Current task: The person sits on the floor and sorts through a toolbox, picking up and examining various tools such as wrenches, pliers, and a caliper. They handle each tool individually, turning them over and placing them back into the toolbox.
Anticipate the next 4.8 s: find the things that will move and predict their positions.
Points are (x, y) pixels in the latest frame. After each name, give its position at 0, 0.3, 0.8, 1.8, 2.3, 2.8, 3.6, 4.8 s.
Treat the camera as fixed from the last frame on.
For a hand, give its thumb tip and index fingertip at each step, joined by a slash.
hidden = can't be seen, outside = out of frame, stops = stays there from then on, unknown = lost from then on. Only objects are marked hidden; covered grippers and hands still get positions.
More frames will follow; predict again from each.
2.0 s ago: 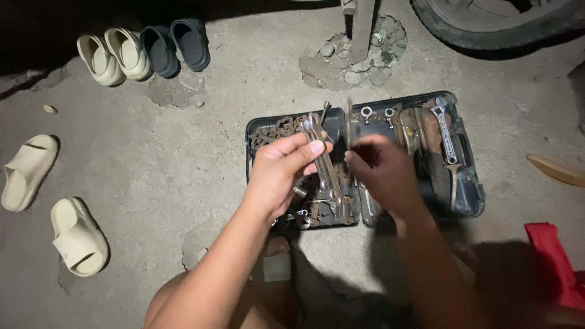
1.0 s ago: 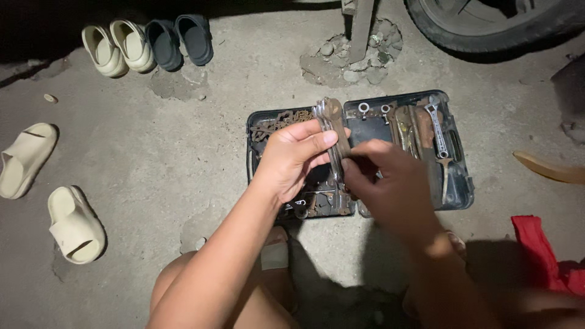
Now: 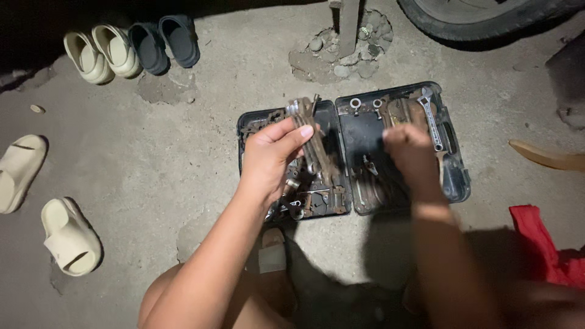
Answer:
bunch of metal wrenches: (311, 139) (308, 134) (312, 140) (313, 149) (315, 150) (320, 156) (325, 161) (327, 158)
rusty open-end wrench: hidden hidden (359, 180) (329, 144) (335, 148) (318, 155) (325, 163) (328, 157)
left hand: (308, 131)/(311, 121) (305, 128)/(308, 121) (308, 129)/(312, 125) (306, 137)/(314, 126) (308, 139)/(314, 130) (307, 148)/(314, 139) (314, 151)/(321, 143) (318, 145)/(329, 139)
right hand: (390, 135)/(386, 141) (361, 188)/(363, 186) (360, 200)/(362, 199) (340, 159)/(330, 151) (346, 162)/(335, 159) (332, 164)/(336, 149) (344, 160)/(326, 164) (338, 163)/(327, 155)

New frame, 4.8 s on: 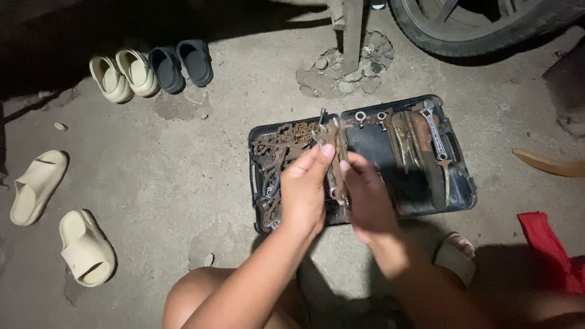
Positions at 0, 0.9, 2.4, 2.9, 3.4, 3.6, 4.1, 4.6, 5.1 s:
bunch of metal wrenches: (335, 163) (331, 161) (359, 167) (376, 186) (374, 186) (373, 187) (371, 188) (367, 185) (366, 192)
left hand: (327, 150)/(337, 146) (320, 149)/(329, 139) (338, 160)/(343, 156) (356, 180)/(357, 175) (368, 196)/(358, 188) (364, 197)/(358, 183) (362, 201)/(361, 196) (353, 211)/(352, 198) (344, 216)/(343, 202)
right hand: (345, 168)/(335, 161) (340, 171)/(339, 162) (375, 171)/(372, 163) (385, 194)/(383, 194) (373, 203)/(372, 203) (373, 205)/(372, 205) (372, 201)/(372, 199) (365, 200)/(371, 193) (370, 205)/(376, 203)

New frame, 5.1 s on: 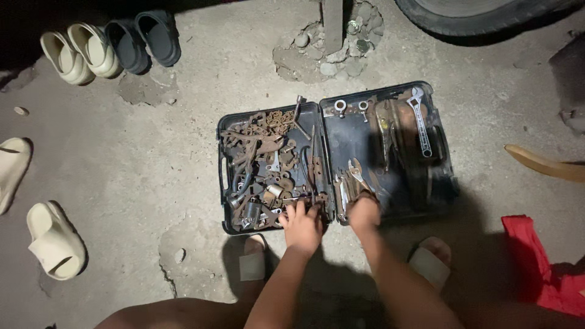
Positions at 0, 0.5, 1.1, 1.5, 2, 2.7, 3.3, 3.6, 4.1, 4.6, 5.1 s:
left hand: (318, 221)/(317, 206) (318, 227)/(315, 213) (316, 234)/(313, 221) (315, 231)/(312, 218) (269, 213)/(268, 193) (282, 222)/(276, 206) (279, 222)/(273, 207) (282, 223)/(276, 207) (285, 226)/(281, 211) (285, 226)/(279, 216) (288, 227)/(282, 216)
right hand: (351, 203)/(358, 200) (351, 203)/(356, 199) (350, 206)/(356, 204) (354, 196)/(361, 192) (349, 191)/(351, 190) (349, 183)/(358, 181) (355, 189)/(360, 189) (351, 205)/(355, 207) (373, 196)/(378, 193) (377, 191)/(381, 194) (376, 194)/(385, 197)

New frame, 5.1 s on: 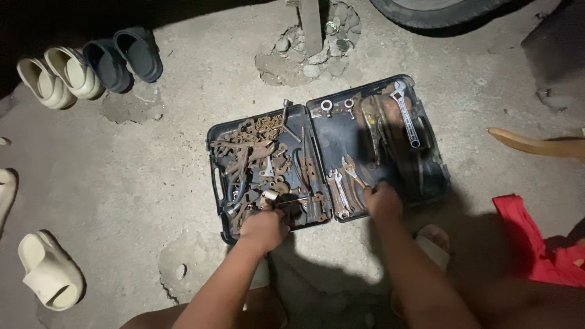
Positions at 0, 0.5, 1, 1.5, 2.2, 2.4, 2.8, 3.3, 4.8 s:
thin metal rod: (292, 200) (292, 200) (292, 200) (292, 200) (283, 192) (268, 171) (265, 178) (277, 179) (274, 185)
left hand: (287, 230)/(280, 220) (285, 231)/(279, 221) (244, 226)/(244, 212) (240, 224)/(232, 212) (252, 212)/(248, 203) (258, 188)/(260, 179) (258, 172)/(262, 164) (263, 167)/(268, 159) (256, 172)/(261, 166)
right hand: (369, 189)/(378, 191) (381, 190)/(388, 189) (339, 189)/(342, 174) (312, 211)/(309, 201) (291, 193)/(292, 192) (279, 196)/(278, 197) (279, 208)/(276, 209) (298, 210)/(300, 209) (301, 218)/(301, 219)

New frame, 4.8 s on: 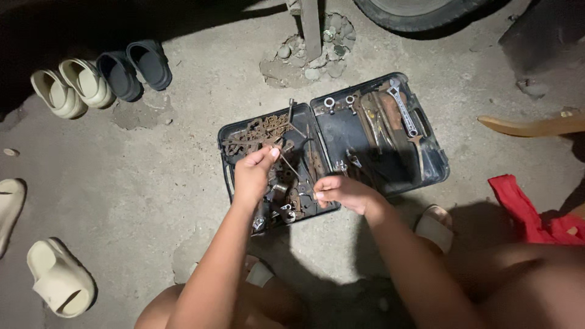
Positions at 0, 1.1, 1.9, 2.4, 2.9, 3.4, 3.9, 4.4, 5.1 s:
thin metal rod: (291, 167) (327, 157) (383, 140) hidden hidden hidden hidden hidden hidden
flat rusty metal tool: hidden hidden hidden hidden hidden hidden (293, 196) (290, 190) (303, 159)
left hand: (276, 152)/(279, 149) (326, 184)/(327, 181) (326, 214)/(319, 204) (320, 214)/(313, 206) (288, 227)/(288, 219) (263, 231)/(263, 224) (254, 225)/(255, 222) (251, 207)/(251, 198) (290, 170)/(292, 162)
right hand: (317, 197)/(316, 198) (327, 169)/(322, 166) (386, 156)/(388, 153) (398, 147)/(404, 146) (372, 175)/(375, 170) (319, 205)/(320, 199) (290, 211)/(297, 210) (304, 199)/(304, 202) (321, 176)/(318, 177)

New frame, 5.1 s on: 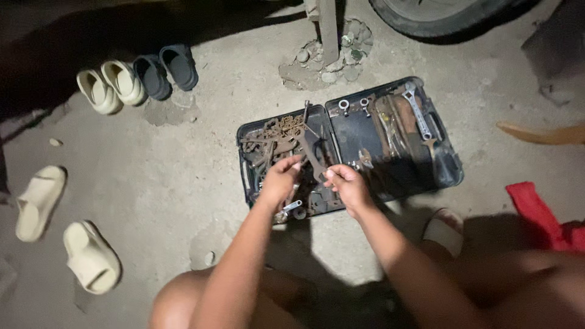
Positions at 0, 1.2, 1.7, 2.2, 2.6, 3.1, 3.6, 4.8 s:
flat rusty metal tool: (312, 157) (312, 167) (353, 161) (364, 173) (363, 172) (367, 173) (367, 172) (374, 171)
left hand: (298, 167)/(301, 160) (312, 156)/(303, 160) (304, 158)/(306, 163) (300, 166)/(301, 168) (299, 166)/(299, 170) (292, 171)/(294, 172) (284, 176)/(285, 179) (288, 181)/(289, 182)
right hand: (328, 174)/(325, 175) (329, 175)/(323, 176) (352, 177)/(348, 174) (371, 191)/(372, 190) (365, 195)/(366, 194) (371, 191)/(373, 193) (369, 194)/(372, 196) (388, 183)/(390, 187)

